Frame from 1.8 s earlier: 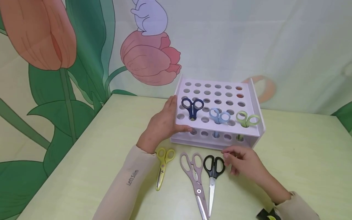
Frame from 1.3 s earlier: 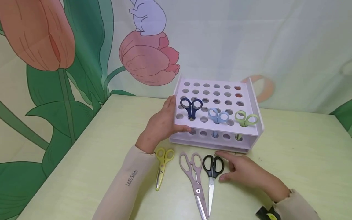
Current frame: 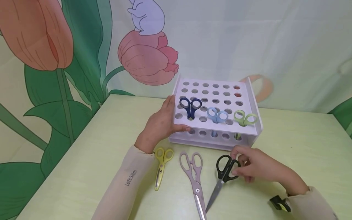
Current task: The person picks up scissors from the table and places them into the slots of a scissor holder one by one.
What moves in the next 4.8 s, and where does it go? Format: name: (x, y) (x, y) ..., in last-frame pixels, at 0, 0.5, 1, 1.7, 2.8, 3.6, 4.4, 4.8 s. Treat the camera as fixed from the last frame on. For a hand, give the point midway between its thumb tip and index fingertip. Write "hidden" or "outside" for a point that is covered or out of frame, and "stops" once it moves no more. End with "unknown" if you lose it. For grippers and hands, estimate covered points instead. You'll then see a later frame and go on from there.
black-handled scissors: (222, 180) (228, 177) (238, 164) (257, 147) (275, 86) (251, 97) (245, 109) (244, 109)
right hand: (228, 163) (233, 155) (245, 147) (266, 128) (289, 66) (257, 85) (249, 102) (248, 102)

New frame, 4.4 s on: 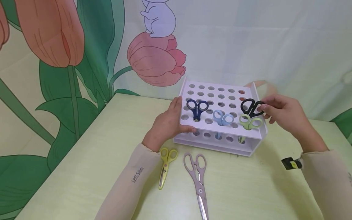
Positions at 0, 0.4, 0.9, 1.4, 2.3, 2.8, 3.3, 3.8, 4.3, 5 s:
right hand: (254, 106) (253, 107) (251, 107) (250, 107) (265, 107) (226, 136) (203, 148) (200, 157) (202, 164) (211, 171)

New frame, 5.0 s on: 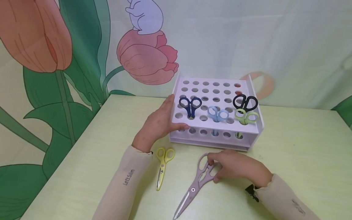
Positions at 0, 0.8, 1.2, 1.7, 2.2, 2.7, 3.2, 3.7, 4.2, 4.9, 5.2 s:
large dusty-pink scissors: (197, 184) (203, 171) (204, 167) (210, 160) (222, 161) (229, 148) (244, 106) (247, 81) (233, 87) (217, 103) (217, 103)
right hand: (209, 169) (220, 159) (220, 154) (222, 143) (231, 133) (243, 122) (273, 83) (280, 64) (247, 70) (232, 81) (239, 82)

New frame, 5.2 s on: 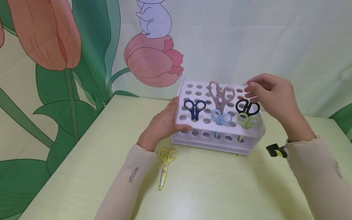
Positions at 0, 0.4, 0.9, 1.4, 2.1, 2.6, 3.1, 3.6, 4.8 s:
small yellow scissors: (165, 166) (165, 166) (165, 166) (165, 166) (165, 166) (165, 167) (176, 162) (174, 153) (167, 118)
left hand: (185, 112) (185, 112) (184, 112) (178, 114) (167, 144) (166, 152) (168, 153) (167, 142) (162, 106)
right hand: (242, 87) (255, 98) (245, 117) stops

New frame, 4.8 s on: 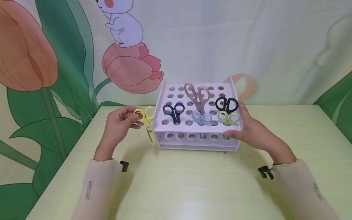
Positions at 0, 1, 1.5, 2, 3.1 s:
small yellow scissors: (148, 125) (147, 91) (164, 97) (172, 103) (176, 109)
left hand: (143, 112) (139, 86) (156, 91) (163, 99) (169, 109)

